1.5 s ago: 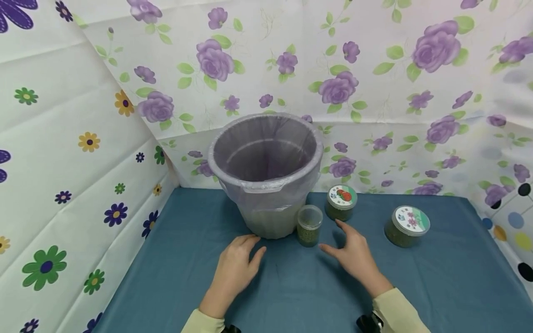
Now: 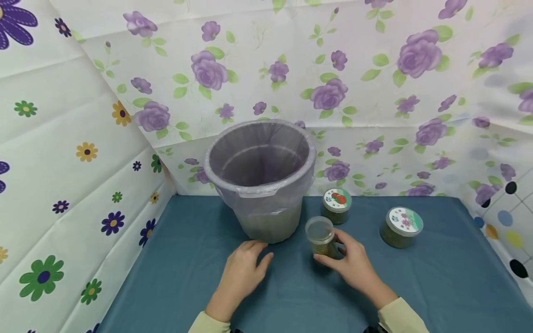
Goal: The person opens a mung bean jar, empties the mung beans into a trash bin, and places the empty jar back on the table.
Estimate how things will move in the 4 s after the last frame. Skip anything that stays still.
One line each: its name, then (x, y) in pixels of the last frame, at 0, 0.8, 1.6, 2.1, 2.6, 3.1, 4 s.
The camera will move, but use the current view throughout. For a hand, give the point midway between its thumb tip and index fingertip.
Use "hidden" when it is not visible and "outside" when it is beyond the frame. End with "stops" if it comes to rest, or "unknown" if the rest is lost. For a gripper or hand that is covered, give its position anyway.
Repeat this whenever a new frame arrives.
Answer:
clear plastic mung bean jar: (321, 240) (336, 253) stops
clear round jar lid: (319, 229) (317, 245) (316, 251) (312, 250) (313, 251) (314, 252) (314, 247)
left hand: (268, 247) (305, 240) (315, 246) (312, 247) (312, 247) (313, 248) (313, 242)
right hand: (315, 240) (327, 249) (328, 254) stops

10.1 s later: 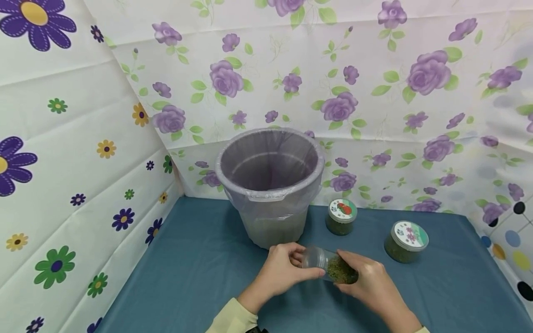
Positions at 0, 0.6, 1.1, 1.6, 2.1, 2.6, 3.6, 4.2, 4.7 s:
clear plastic mung bean jar: (335, 266) (335, 266) (338, 264) (351, 247) (368, 233) (368, 232) (368, 233) (372, 229) (372, 221)
clear round jar lid: (312, 260) (310, 258) (305, 258) (304, 251) (311, 251) (318, 252) stops
left hand: (311, 258) (311, 254) (309, 258) (306, 248) (313, 246) (319, 251) (316, 254) (310, 249) (297, 248)
right hand: (331, 266) (332, 265) (334, 263) (346, 246) (361, 236) (359, 236) (358, 237) (360, 236) (361, 229)

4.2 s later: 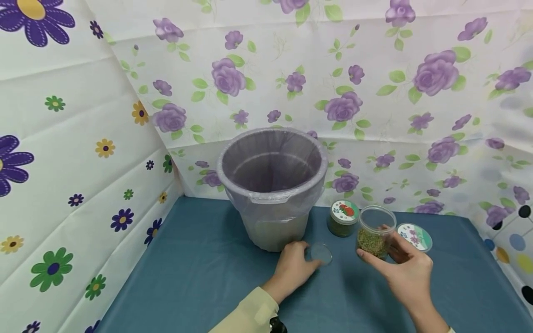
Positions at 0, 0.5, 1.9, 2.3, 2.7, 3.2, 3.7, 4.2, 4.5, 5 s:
clear plastic mung bean jar: (376, 232) (377, 224) (390, 184) (386, 177) (384, 168) (376, 150) (359, 145) (355, 138) (349, 138) (340, 137)
left hand: (312, 251) (299, 251) (224, 146) (224, 159) (217, 161) stops
right hand: (364, 239) (365, 232) (382, 193) (379, 185) (376, 175) (369, 160) (355, 152) (354, 143) (351, 142) (344, 141)

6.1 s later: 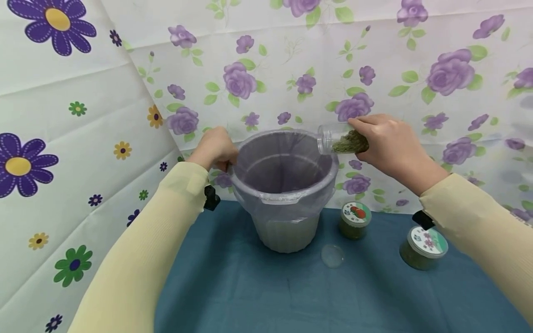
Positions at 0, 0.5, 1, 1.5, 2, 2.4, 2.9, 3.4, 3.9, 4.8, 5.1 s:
clear plastic mung bean jar: (342, 140) (339, 140) (337, 140) (338, 141) (337, 141) (336, 141) (336, 142) (336, 143) (335, 143) (330, 139) (328, 137)
right hand: (348, 140) (346, 138) (343, 137) (344, 138) (342, 139) (342, 139) (341, 140) (341, 141) (340, 141) (335, 135) (334, 134)

